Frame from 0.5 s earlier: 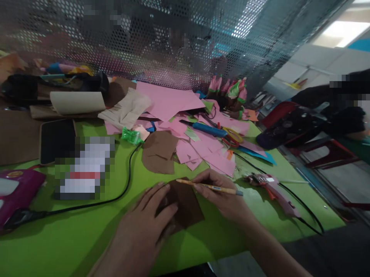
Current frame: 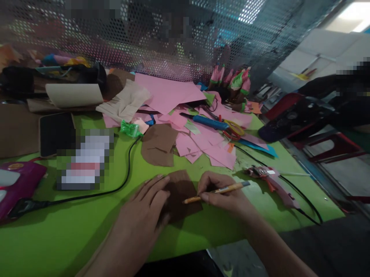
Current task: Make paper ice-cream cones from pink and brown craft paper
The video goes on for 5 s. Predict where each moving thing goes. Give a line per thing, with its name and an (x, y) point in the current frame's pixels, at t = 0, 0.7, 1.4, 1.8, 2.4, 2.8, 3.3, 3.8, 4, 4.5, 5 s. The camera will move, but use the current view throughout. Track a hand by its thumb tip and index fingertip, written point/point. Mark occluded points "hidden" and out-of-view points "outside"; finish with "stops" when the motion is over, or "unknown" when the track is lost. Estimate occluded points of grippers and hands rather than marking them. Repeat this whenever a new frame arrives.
yellow-orange pen: (217, 192) (216, 185) (205, 174) (209, 187) (215, 203) (203, 175) (203, 179) (211, 203) (214, 208) (200, 181) (198, 181)
left hand: (164, 207)/(170, 198) (159, 206)/(171, 196) (158, 208)/(169, 199) (159, 208)/(168, 198) (159, 209)/(167, 200) (157, 208)/(168, 198) (155, 206)/(168, 198) (157, 205)/(163, 206) (156, 206)/(163, 206) (155, 206)/(163, 205) (153, 208)/(163, 204)
right hand: (201, 195)/(202, 196) (201, 185)/(202, 186) (190, 171)/(192, 174) (194, 188)/(197, 191) (199, 207)/(203, 207) (188, 172)/(190, 174) (188, 177)/(190, 181) (196, 206)/(197, 208) (196, 212)/(199, 214) (184, 179)/(187, 181) (182, 179)/(183, 181)

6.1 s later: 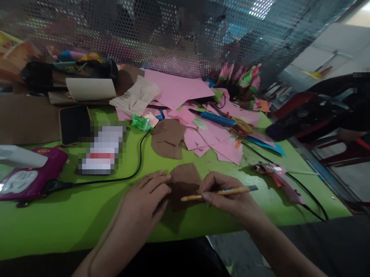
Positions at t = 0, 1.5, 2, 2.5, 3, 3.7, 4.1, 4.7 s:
yellow-orange pen: (220, 194) (212, 197) (220, 190) (207, 182) (208, 183) (228, 184) (233, 185) (206, 189)
left hand: (162, 196)/(171, 194) (163, 200)/(171, 193) (162, 199)/(172, 191) (168, 201)/(174, 194) (167, 200)/(175, 194) (165, 205)/(174, 194) (166, 203)/(173, 194) (167, 202)/(173, 195)
right hand: (201, 192)/(203, 195) (195, 199)/(196, 201) (202, 187)/(201, 187) (192, 178)/(193, 179) (193, 179)/(193, 180) (212, 174)/(213, 179) (216, 173)/(217, 178) (189, 185)/(190, 187)

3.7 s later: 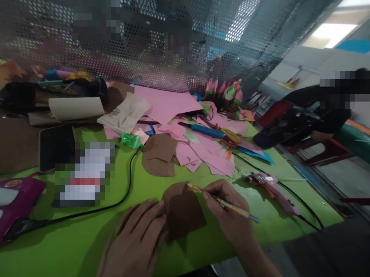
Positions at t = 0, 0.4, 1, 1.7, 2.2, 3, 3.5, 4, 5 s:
yellow-orange pen: (222, 202) (226, 203) (199, 211) (218, 207) (225, 207) (197, 216) (210, 213) (227, 210) (199, 222)
brown paper piece with a rounded edge: (184, 210) (184, 210) (177, 207) (178, 207) (179, 208) (174, 205) (175, 205) (177, 204) (173, 205)
left hand: (157, 232)/(166, 218) (158, 230)/(166, 217) (158, 232)/(166, 220) (162, 231)/(167, 216) (164, 236)/(168, 217) (166, 239)/(168, 223) (166, 240)/(169, 221) (166, 241)/(171, 222) (166, 244)/(167, 230)
right hand: (205, 191)/(206, 197) (208, 190)/(210, 196) (181, 207)/(183, 209) (201, 195)/(201, 200) (206, 192)/(207, 197) (180, 210)/(183, 215) (191, 202)/(195, 209) (207, 195)/(210, 200) (183, 216)/(186, 221)

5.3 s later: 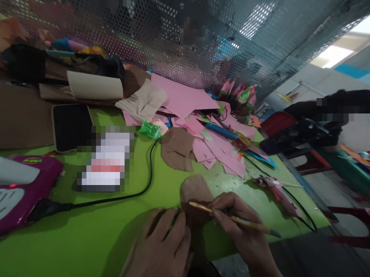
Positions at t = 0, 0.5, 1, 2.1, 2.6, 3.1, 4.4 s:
yellow-orange pen: (234, 219) (250, 213) (251, 220) (235, 227) (256, 219) (246, 231) (259, 228)
left hand: (195, 239)/(189, 223) (191, 241)/(192, 220) (194, 242)/(191, 223) (190, 249)/(190, 242) (191, 247)/(195, 234) (190, 250)/(191, 240) (189, 255)/(196, 242)
right hand: (214, 208)/(217, 214) (230, 198)/(232, 204) (233, 208)/(235, 213) (215, 217)/(218, 222) (235, 203)/(237, 210) (229, 219)/(231, 225) (237, 212)/(239, 219)

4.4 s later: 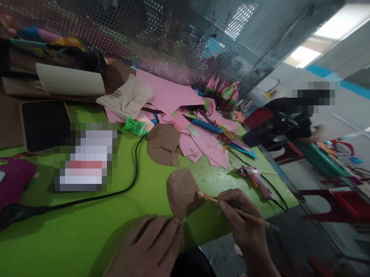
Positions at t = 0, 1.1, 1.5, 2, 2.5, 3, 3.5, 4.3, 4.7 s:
yellow-orange pen: (237, 211) (219, 226) (219, 227) (219, 228) (236, 224) (246, 219) (247, 204) (191, 164) (191, 164)
brown paper piece with a rounded edge: (184, 193) (185, 195) (185, 195) (185, 195) (184, 195) (185, 195) (184, 197) (181, 222) (188, 223)
left hand: (174, 242)/(182, 230) (177, 248)/(179, 237) (179, 246)/(180, 225) (178, 252)/(182, 226) (179, 249)/(182, 225) (176, 249)/(182, 224) (177, 246)/(184, 218) (177, 244)/(177, 218) (163, 235)/(178, 223)
right hand: (219, 199)/(221, 205) (203, 219)/(206, 226) (202, 220)/(204, 225) (201, 221)/(205, 228) (217, 211)/(219, 217) (225, 205)/(229, 211) (228, 189)/(221, 185) (205, 183)/(199, 163) (213, 195)/(205, 175)

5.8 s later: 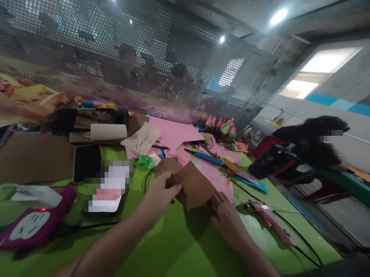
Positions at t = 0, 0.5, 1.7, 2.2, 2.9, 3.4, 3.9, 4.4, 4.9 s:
brown paper piece with a rounded edge: (193, 185) (185, 188) (181, 181) (186, 169) (182, 178) (184, 180) (185, 179) (189, 178) (190, 179)
left hand: (182, 186)/(183, 180) (175, 184)/(177, 164) (176, 175)/(180, 173) (188, 184)/(186, 176) (180, 186)/(176, 190) (176, 180)/(177, 185) (175, 184)/(178, 192) (183, 190)/(181, 195) (181, 189)/(182, 195)
right hand: (209, 204)/(202, 197) (197, 171)/(192, 163) (192, 181)/(194, 186) (196, 179)/(195, 178) (196, 184)/(191, 173) (191, 187)/(185, 181) (189, 185)/(192, 187) (189, 182)/(195, 186) (190, 183)/(199, 187)

